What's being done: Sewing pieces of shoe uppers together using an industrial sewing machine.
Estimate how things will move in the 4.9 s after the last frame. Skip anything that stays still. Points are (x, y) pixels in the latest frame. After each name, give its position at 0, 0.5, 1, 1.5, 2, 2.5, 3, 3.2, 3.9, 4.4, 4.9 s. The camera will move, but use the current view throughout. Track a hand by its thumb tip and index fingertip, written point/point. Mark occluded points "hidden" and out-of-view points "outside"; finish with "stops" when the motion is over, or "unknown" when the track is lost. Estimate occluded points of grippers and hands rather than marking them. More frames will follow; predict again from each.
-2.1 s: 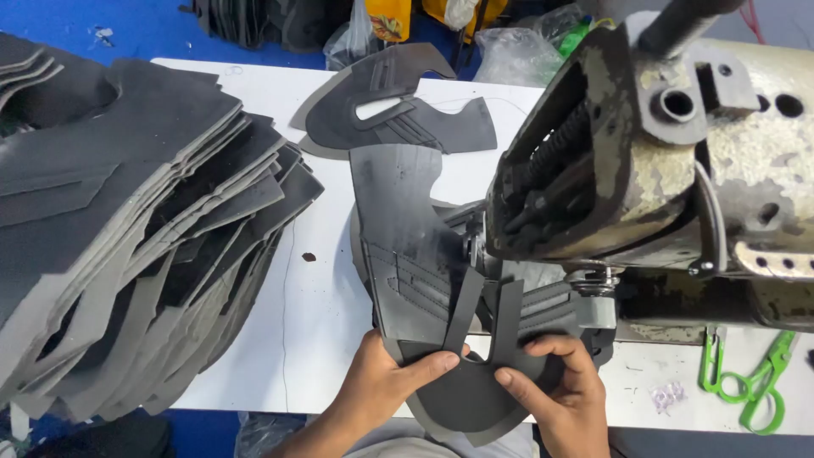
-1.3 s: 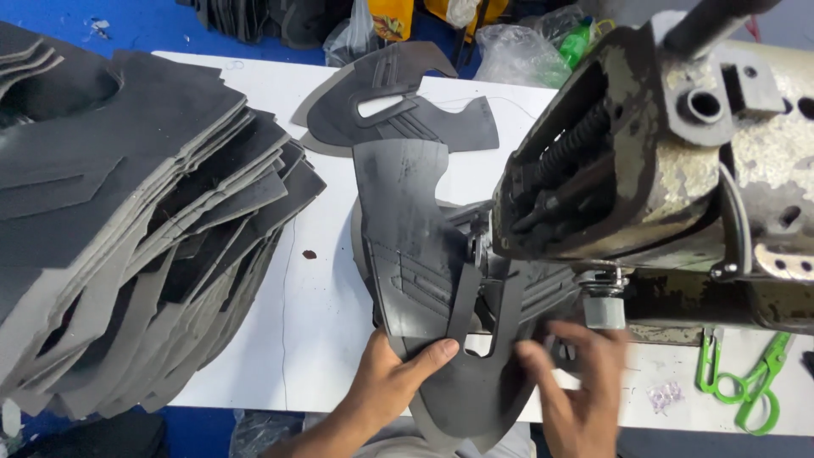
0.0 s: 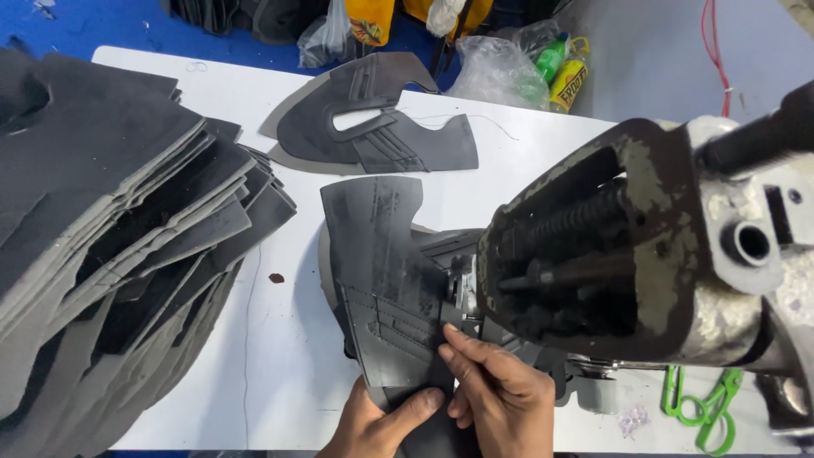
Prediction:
dark grey shoe upper: (420, 350) (423, 335) (438, 350) (430, 351) (420, 341) (418, 332) (427, 308) (424, 301) (433, 281) (444, 311) (431, 319)
black U-shaped eyestay strip: (453, 343) (454, 335) (466, 361) (461, 365) (457, 352) (447, 346) (454, 307) (451, 296) (455, 281) (467, 295) (457, 297)
dark grey shoe upper: (422, 265) (422, 265) (422, 265) (354, 319) hidden hidden hidden hidden hidden hidden hidden
left hand: (432, 394)/(435, 352) (441, 371)/(449, 352) (443, 391)/(439, 351) (445, 389)/(433, 338) (432, 377)/(435, 349) (428, 375)/(432, 350) (440, 339)/(446, 320) (445, 327)/(446, 309) (436, 320)/(378, 275) (460, 283)/(483, 255) (452, 275)/(474, 228)
right hand: (449, 358)/(448, 327) (448, 325)/(451, 341) (542, 240)/(504, 200) (438, 258)/(432, 249) (541, 301)/(564, 255) (497, 367)/(443, 322) (506, 362)/(451, 320) (475, 345)/(475, 312) (478, 350)/(474, 319) (472, 338)/(481, 323) (468, 358)/(494, 292)

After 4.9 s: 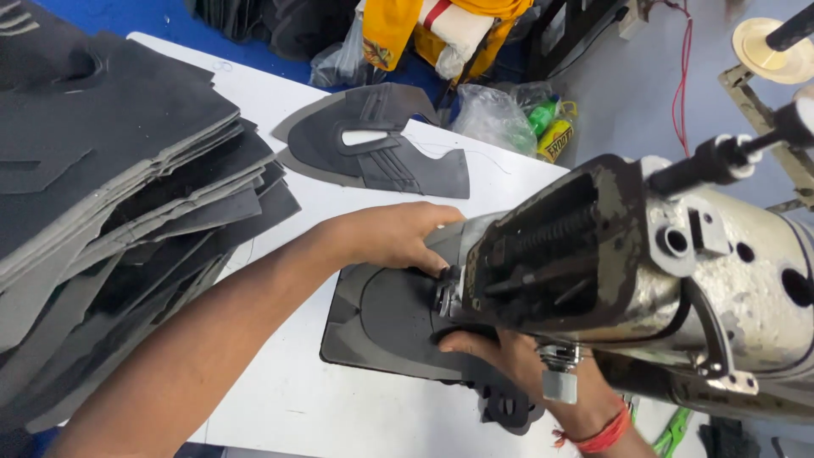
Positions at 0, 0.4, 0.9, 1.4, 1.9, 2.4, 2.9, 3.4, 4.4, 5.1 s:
dark grey shoe upper: (420, 312) (421, 301) (421, 309) (425, 329) (411, 329) (411, 336) (415, 333) (418, 321) (395, 301) (412, 353)
black U-shaped eyestay strip: (445, 295) (441, 301) (435, 306) (440, 308) (429, 322) (424, 327) (430, 319) (434, 294) (394, 256) (409, 347)
left hand: (444, 274)/(467, 236) (386, 353)/(394, 311) (424, 341)/(426, 339) (423, 291)/(406, 266) (432, 272)/(429, 235) (425, 323)/(415, 267) (430, 321)/(419, 258) (426, 298)/(423, 237) (394, 317)/(379, 273) (442, 333)/(424, 309)
right hand: (449, 350)/(478, 295) (469, 366)/(446, 342) (452, 347)/(449, 318) (445, 339)/(449, 307) (436, 341)/(445, 310) (454, 349)/(445, 325) (435, 355)/(448, 327) (431, 345)/(444, 322) (542, 385)/(598, 357) (472, 403)/(505, 355)

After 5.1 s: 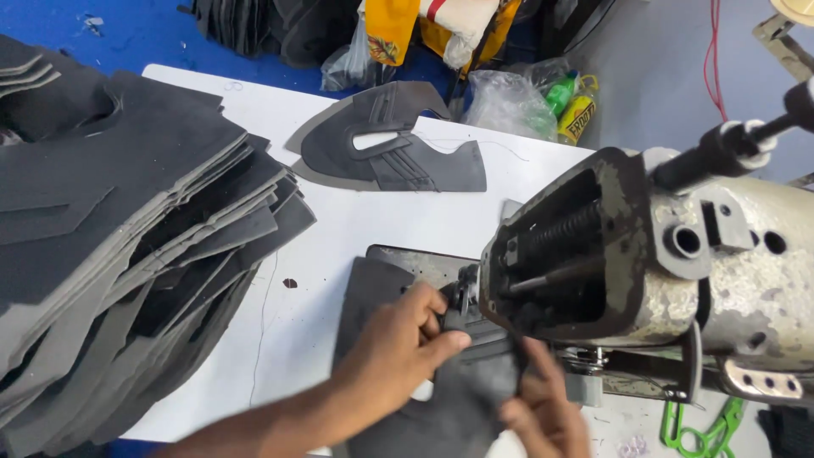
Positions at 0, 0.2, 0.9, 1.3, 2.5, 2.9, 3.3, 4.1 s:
dark grey shoe upper: (439, 363) (442, 368) (438, 358) (432, 327) (407, 298) (397, 299) (400, 317) (433, 307)
black U-shaped eyestay strip: (435, 356) (446, 359) (450, 317) (448, 282) (420, 285) (429, 280) (438, 278) (439, 300)
left hand: (466, 343)/(446, 318) (469, 335)/(443, 317) (458, 333)/(445, 292) (433, 333)/(410, 333) (461, 334)/(436, 331) (450, 322)/(418, 321) (447, 319)/(421, 322) (440, 361)/(450, 314)
right hand: (506, 410)/(537, 357) (453, 420)/(499, 351) (435, 413)/(494, 344) (433, 373)/(489, 315) (518, 348)/(525, 334) (477, 343)/(497, 312) (489, 330)/(488, 337) (493, 382)/(501, 333)

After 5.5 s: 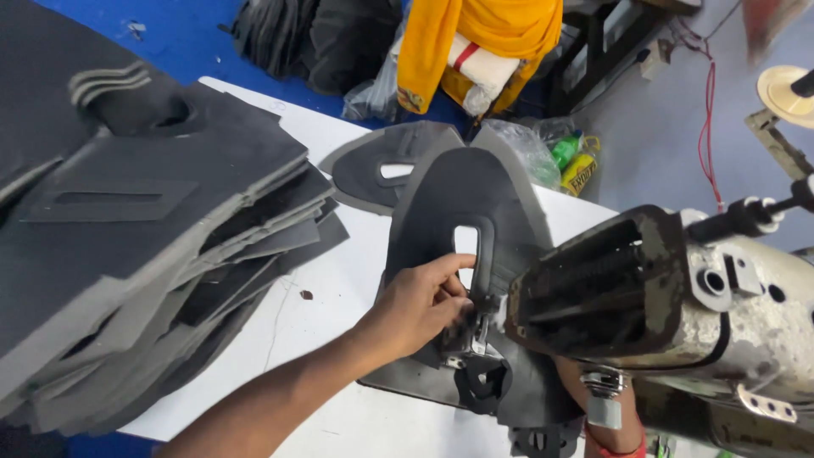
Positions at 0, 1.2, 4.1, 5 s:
black U-shaped eyestay strip: (473, 254) (473, 268) (453, 275) hidden
dark grey shoe upper: (108, 204) (108, 204) (481, 417) (461, 365)
left hand: (465, 305)/(473, 266) (415, 282)/(406, 261) (418, 422)/(423, 383) outside/(454, 404)

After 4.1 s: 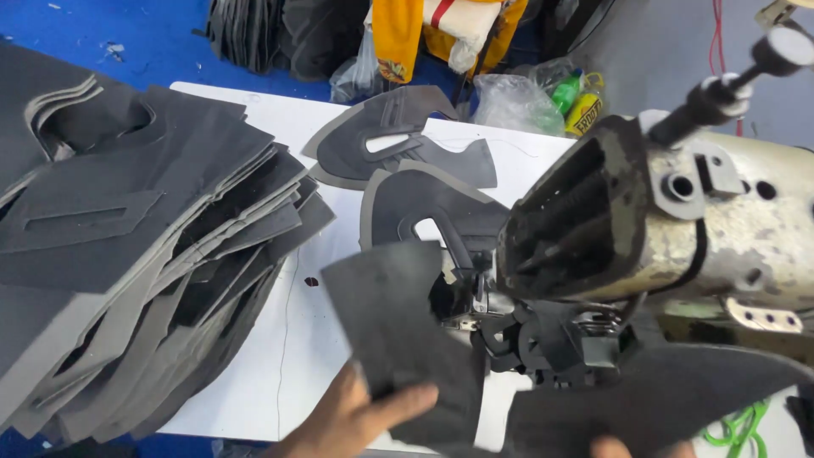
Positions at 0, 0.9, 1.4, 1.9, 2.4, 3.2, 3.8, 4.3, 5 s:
dark grey shoe upper: (490, 382) (466, 335) (455, 352) (439, 347) (438, 344) (450, 347) (449, 342) (452, 339) (447, 316)
black U-shaped eyestay strip: hidden (663, 396) (656, 405) (495, 379) (479, 368) (478, 359) (478, 354) (475, 339) (480, 329)
left hand: (426, 396)/(429, 356) (444, 442)/(464, 373) (444, 380)/(454, 361) (429, 372)/(437, 350) (447, 396)/(450, 367) (450, 389)/(450, 360) (449, 376)/(448, 354) (447, 374)/(448, 354) (448, 372)/(447, 342)
right hand: (599, 404)/(629, 377) (657, 429)/(667, 411) outside/(655, 424) (485, 430)/(476, 393) (473, 408)/(458, 373) (501, 404)/(522, 389) (501, 400)/(520, 384) (461, 360)/(480, 344) (467, 338)/(468, 319)

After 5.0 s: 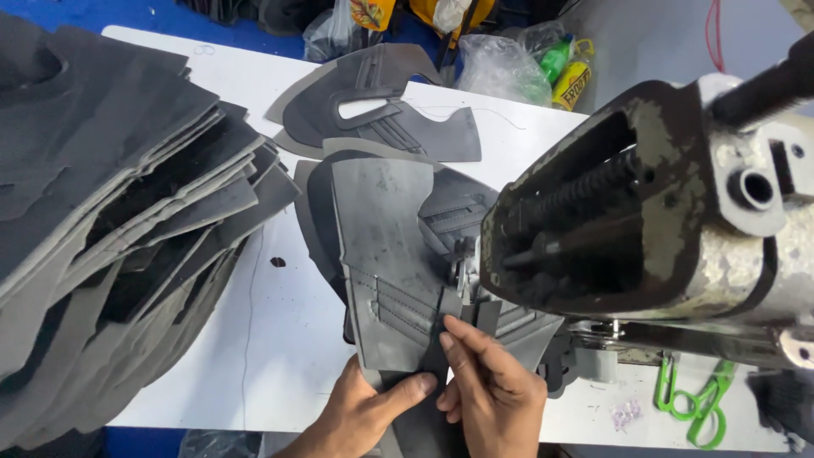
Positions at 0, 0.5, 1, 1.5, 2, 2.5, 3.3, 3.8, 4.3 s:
dark grey shoe upper: (430, 219) (430, 219) (430, 219) (380, 77) (363, 48) hidden hidden hidden hidden
dark grey shoe upper: (426, 333) (422, 324) (425, 324) (425, 326) (427, 315) (426, 309) (428, 271) (437, 262) (440, 295)
black U-shaped eyestay strip: (460, 333) (452, 324) (451, 333) (452, 334) (454, 327) (457, 310) (454, 262) (460, 256) (466, 275)
left hand: (424, 381)/(424, 346) (435, 358)/(439, 338) (432, 355)/(434, 328) (433, 360)/(434, 313) (435, 350)/(437, 330) (439, 343)/(442, 317) (447, 306)/(423, 273) (439, 296)/(394, 251) (456, 259)/(479, 232)
right hand: (446, 344)/(448, 322) (453, 313)/(455, 320) (515, 291)/(501, 290) (413, 77)/(438, 54) (511, 327)/(499, 300) (499, 338)/(455, 295) (477, 333)/(478, 305) (480, 325)/(477, 301) (470, 312)/(481, 297)

